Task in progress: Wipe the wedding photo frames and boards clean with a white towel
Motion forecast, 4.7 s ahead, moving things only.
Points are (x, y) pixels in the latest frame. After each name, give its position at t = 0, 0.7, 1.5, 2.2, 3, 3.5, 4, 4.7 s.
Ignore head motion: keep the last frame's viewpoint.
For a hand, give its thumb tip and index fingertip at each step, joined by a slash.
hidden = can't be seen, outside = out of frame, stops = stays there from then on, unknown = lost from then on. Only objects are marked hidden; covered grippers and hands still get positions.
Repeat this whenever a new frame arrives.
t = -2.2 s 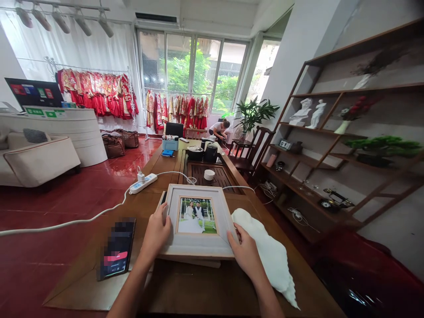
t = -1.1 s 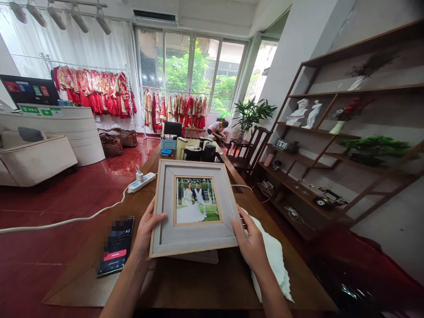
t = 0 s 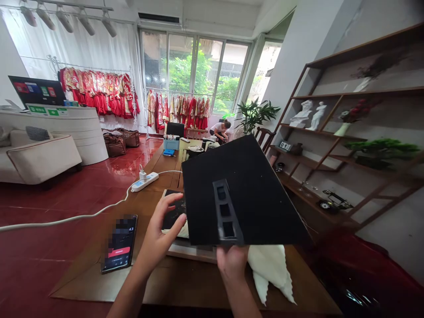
light wooden wedding photo frame with black back: (235, 194) (205, 217) (199, 219) (198, 221) stops
white towel: (270, 264) (270, 264) (270, 264) (270, 264) (270, 264) (270, 264) (270, 264) (250, 238)
left hand: (183, 216)/(183, 197) (177, 221)/(172, 205) (177, 221)/(174, 207) (174, 229)/(164, 209) (166, 234)/(165, 219) (179, 232)/(184, 220) stops
right hand: (232, 226)/(228, 213) (216, 236)/(214, 226) (210, 240)/(209, 232) (209, 244)/(204, 238) (205, 245)/(202, 238) (204, 246)/(200, 241) (234, 270)/(232, 278) (250, 235)/(250, 224)

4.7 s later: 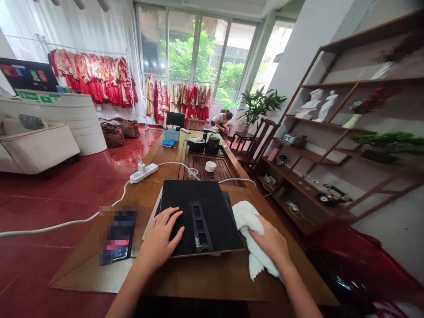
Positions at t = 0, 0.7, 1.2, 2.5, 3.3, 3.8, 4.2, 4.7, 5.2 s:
white towel: (257, 237) (206, 229) (202, 215) (211, 200) (217, 210) (226, 233) (240, 246) (224, 215) (207, 202)
left hand: (181, 229)/(184, 213) (178, 232)/(183, 216) (180, 230)/(182, 217) (183, 228)/(187, 216) (193, 261)/(186, 215) stops
right hand: (253, 230)/(253, 218) (209, 242)/(199, 215) (204, 211)/(201, 197) (206, 198)/(200, 184) (211, 208)/(203, 193) (223, 235)/(209, 215) (237, 245)/(220, 224) (215, 201)/(212, 188) (194, 193)/(190, 181)

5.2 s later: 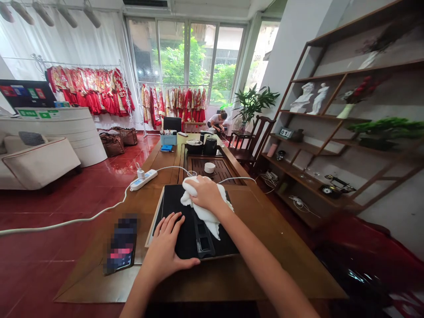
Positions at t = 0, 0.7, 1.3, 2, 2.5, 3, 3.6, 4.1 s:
white towel: (205, 202) (197, 198) (221, 202) (241, 245) (211, 197) (210, 200) (232, 231) (247, 246)
right hand: (192, 195)/(187, 183) (187, 196)/(178, 185) (216, 199)/(208, 187) (238, 243)/(222, 230) (205, 195)/(198, 181) (205, 200)/(196, 188) (228, 230)/(216, 216) (246, 239)/(231, 221)

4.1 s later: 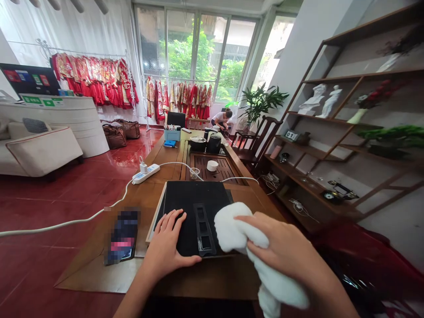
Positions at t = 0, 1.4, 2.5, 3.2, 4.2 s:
white towel: (252, 247) (228, 192) (218, 201) (240, 239) (276, 233)
right hand: (251, 240)/(236, 222) (223, 190)/(216, 180) (213, 201)/(205, 189) (236, 233)/(223, 217) (273, 220)/(272, 207)

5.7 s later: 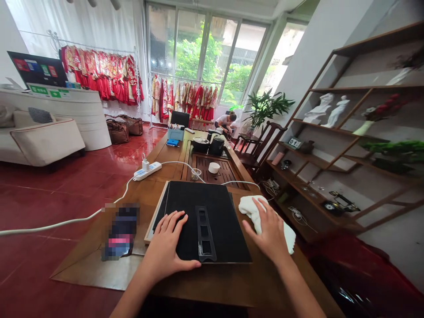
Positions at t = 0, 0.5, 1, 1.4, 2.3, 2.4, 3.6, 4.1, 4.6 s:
light wooden wedding photo frame with black back: (203, 220) (203, 219) (204, 219) (204, 219) (206, 220) (206, 220) (209, 216) (214, 214) (220, 206)
left hand: (197, 265)/(190, 218) (197, 265)/(190, 218) (195, 253)/(191, 217) (187, 234)/(191, 217) (188, 229)/(193, 220) (188, 229)/(194, 219) (170, 225)/(174, 212) (171, 228)/(178, 220) (174, 229)/(182, 222)
right hand: (246, 222)/(253, 201) (197, 263)/(196, 236) (196, 258)/(194, 236) (200, 253)/(193, 238) (203, 254)/(194, 244) (203, 254)/(194, 244) (215, 249)/(205, 240) (227, 250)/(213, 236) (238, 243)/(232, 224)

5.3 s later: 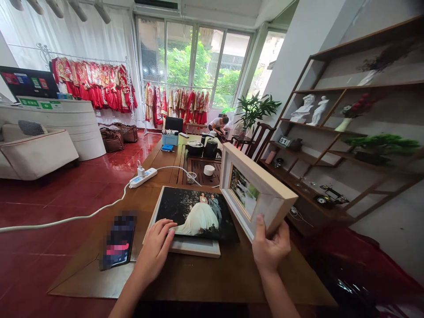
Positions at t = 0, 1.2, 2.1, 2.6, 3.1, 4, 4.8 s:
light wooden wedding photo frame with black back: (248, 193) outside (304, 246) (289, 238) (282, 236) (272, 235) (261, 226)
white towel: hidden (275, 224) (279, 211) hidden hidden (264, 224) (213, 231)
left hand: (172, 233)/(179, 225) (265, 232)/(271, 213) (255, 214)/(250, 193) unknown
right hand: (260, 217)/(268, 214) outside (329, 275)/(327, 275) (304, 260)/(305, 265) (294, 256)/(297, 263) (275, 260)/(279, 275) unknown

